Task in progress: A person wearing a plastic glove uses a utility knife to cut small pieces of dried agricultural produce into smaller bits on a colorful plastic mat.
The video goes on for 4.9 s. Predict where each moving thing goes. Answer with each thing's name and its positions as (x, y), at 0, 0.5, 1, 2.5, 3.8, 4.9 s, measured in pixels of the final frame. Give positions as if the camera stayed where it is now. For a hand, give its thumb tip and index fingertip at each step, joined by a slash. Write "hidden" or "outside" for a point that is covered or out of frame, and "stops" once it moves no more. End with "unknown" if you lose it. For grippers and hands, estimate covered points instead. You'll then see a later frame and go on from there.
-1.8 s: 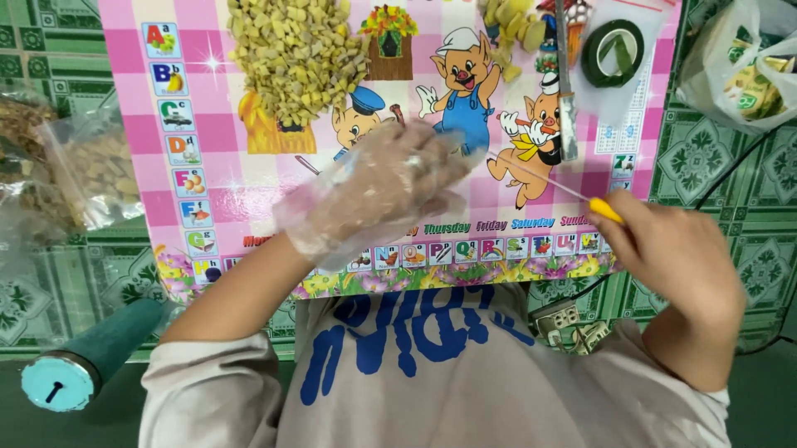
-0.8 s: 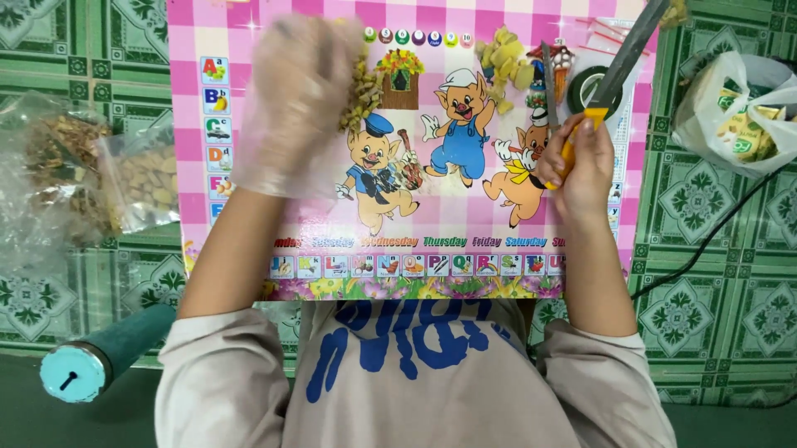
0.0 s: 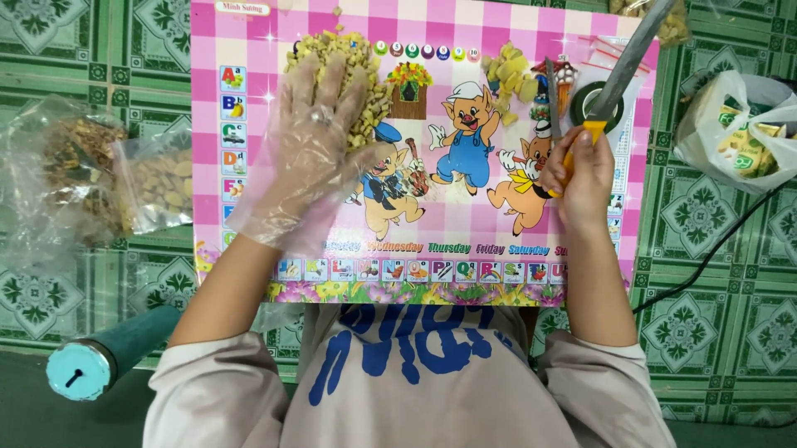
yellow-handled knife: (609, 97) (604, 98) (604, 97) (592, 88) (599, 92) (535, 109)
pile of chopped yellow bits: (339, 75) (330, 77) (327, 64) (283, 58) (304, 60) (284, 71)
left hand: (382, 142)/(365, 70) (381, 176)/(365, 112) (402, 132)/(400, 80) (394, 66)/(370, 45) (381, 134)/(391, 85) (386, 28)/(365, 19)
right hand: (585, 133)/(569, 142) (586, 130)/(564, 140) (582, 130)/(566, 140) (573, 120)/(556, 130) (578, 126)/(559, 137) (528, 155)/(533, 138)

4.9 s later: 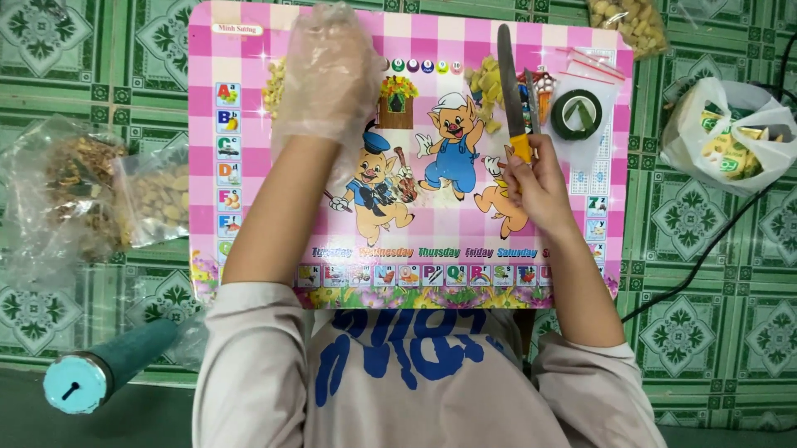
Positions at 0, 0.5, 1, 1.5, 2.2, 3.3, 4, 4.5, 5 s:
yellow-handled knife: (516, 117) (517, 114) (518, 116) (503, 166) (462, 235) (444, 228) (445, 232) (468, 239) (463, 233)
pile of chopped yellow bits: (279, 90) (292, 94) (307, 100) stops
left hand: (372, 48)/(353, 40) (362, 53)/(345, 60) (397, 99)/(379, 83) (429, 207)/(412, 158) (408, 200)/(391, 145) (413, 214)/(396, 157) (418, 200)/(425, 165) (418, 198)/(427, 162) (421, 216)/(416, 155)
right hand: (512, 160)/(516, 144) (514, 159)/(519, 143) (515, 161)/(519, 147) (505, 194)/(516, 176) (482, 269)/(476, 233) (469, 275)/(453, 232) (466, 276)/(449, 234) (509, 281)/(489, 242) (492, 268)/(468, 232)

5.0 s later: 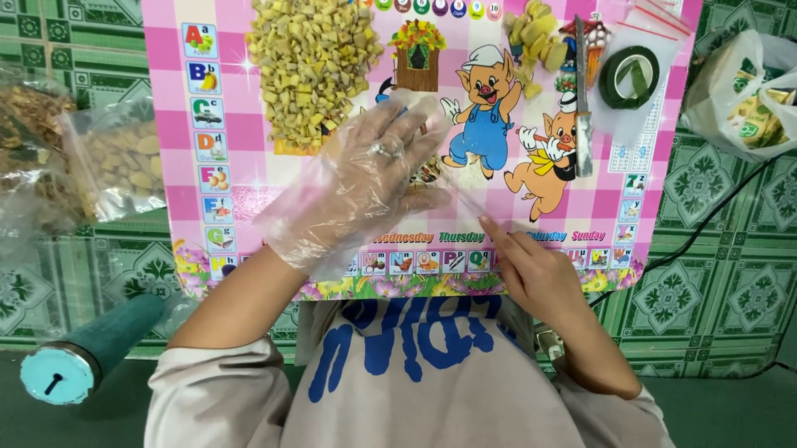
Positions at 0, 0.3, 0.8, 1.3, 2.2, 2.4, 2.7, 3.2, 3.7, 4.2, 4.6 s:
yellow-handled knife: (481, 215) (477, 210) (492, 217) (484, 214) (478, 211) (475, 212) (473, 216) (517, 218) (568, 103) (635, 81) (636, 85)
pile of chopped yellow bits: (311, 65) (311, 65) (311, 65) (311, 65) (311, 65) (311, 65) (311, 65) (311, 65) (311, 65) (311, 65) (356, 77)
left hand: (441, 202)/(441, 132) (439, 201)/(442, 130) (443, 208)/(453, 146) (440, 212)/(439, 133) (442, 210)/(440, 132) (440, 206)/(445, 134) (453, 193)/(453, 170) (450, 202)/(451, 156) (440, 198)/(462, 176) (363, 180)/(349, 93) (406, 109)/(360, 26)
right hand: (509, 255)/(487, 216) (507, 255)/(490, 215) (526, 265)/(505, 227) (517, 254)/(496, 216) (505, 257)/(488, 214) (498, 256)/(484, 213) (495, 255)/(474, 218) (559, 250)/(523, 225) (587, 154)/(586, 111) (615, 130)/(648, 86) (619, 130)/(653, 85)

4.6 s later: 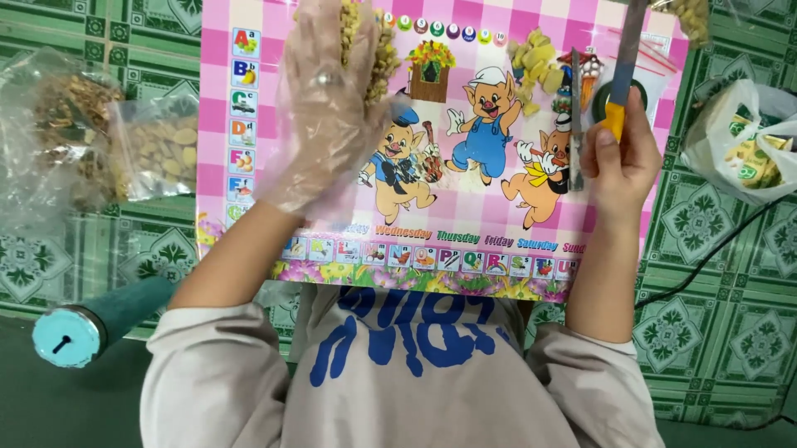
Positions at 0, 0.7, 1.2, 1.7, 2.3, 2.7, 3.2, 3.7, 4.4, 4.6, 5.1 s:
yellow-handled knife: (620, 90) (661, 78) (659, 79) (636, 74) (485, 201) (481, 202) (483, 198) (503, 216) (494, 210) (493, 203) (495, 210)
pile of chopped yellow bits: (366, 57) (337, 56) stops
left hand: (409, 93)/(374, 14) (541, 111)/(543, 109) (521, 110)/(494, 125) (450, 125)/(456, 121) (417, 120)/(420, 109) (433, 133)/(442, 110) (452, 159)/(446, 141) (446, 158)/(445, 139) (444, 190)/(458, 115) (445, 180)/(462, 107) (445, 176)/(459, 118)
right hand: (605, 131)/(635, 90) (642, 105)/(681, 70) (642, 107)/(681, 71) (617, 111)/(645, 69) (510, 232)/(485, 203) (501, 233)/(477, 201) (503, 232)/(478, 195) (539, 256)/(506, 216) (528, 244)/(502, 206) (525, 241)/(500, 199) (525, 237)/(496, 199)

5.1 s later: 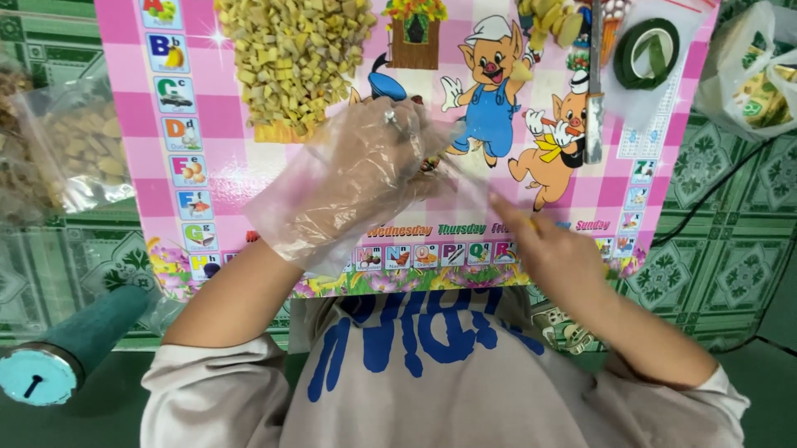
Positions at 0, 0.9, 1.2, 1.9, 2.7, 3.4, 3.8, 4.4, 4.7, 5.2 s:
yellow-handled knife: (498, 202) (522, 206) (509, 202) (503, 198) (501, 203) (507, 209) (512, 212) (504, 209) (514, 209) (518, 205)
yellow dried slice: (434, 160) (441, 163) (440, 165) hidden hidden hidden (444, 177) (448, 173) stops
left hand: (444, 185)/(460, 119) (447, 196)/(452, 132) (440, 204)/(456, 122) (443, 208)/(456, 125) (437, 184)/(462, 130) (444, 187)/(449, 150) (450, 214)/(454, 144) (459, 194)/(456, 147) (451, 211)/(460, 140) (449, 210)/(464, 131)
right hand: (531, 228)/(500, 191) (556, 225)/(517, 204) (550, 231)/(514, 205) (540, 224)/(510, 193) (549, 233)/(511, 201) (539, 233)/(514, 206) (549, 239)/(516, 209) (531, 231)/(503, 202) (548, 228)/(519, 204) (562, 225)/(527, 198)

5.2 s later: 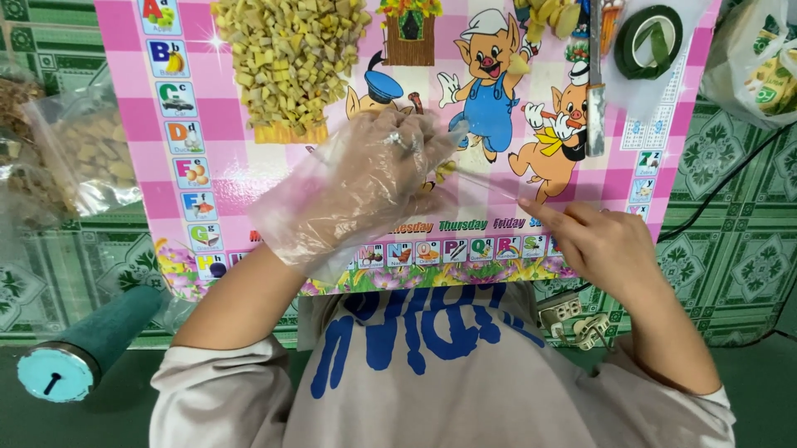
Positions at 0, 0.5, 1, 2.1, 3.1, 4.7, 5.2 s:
yellow-handled knife: (521, 200) (520, 198) (518, 197) (518, 197) (476, 214) (520, 200) (549, 208)
left hand: (446, 208)/(460, 127) (453, 180)/(462, 114) (453, 173)/(426, 133) (376, 164)/(372, 109) (376, 233)/(380, 167) (384, 193)/(378, 180) (292, 66)/(308, 65)
right hand: (566, 220)/(529, 193) (558, 213)/(522, 189) (553, 214)/(520, 190) (561, 218)/(528, 191) (514, 228)/(477, 217) (566, 220)/(527, 193) (589, 234)/(563, 205)

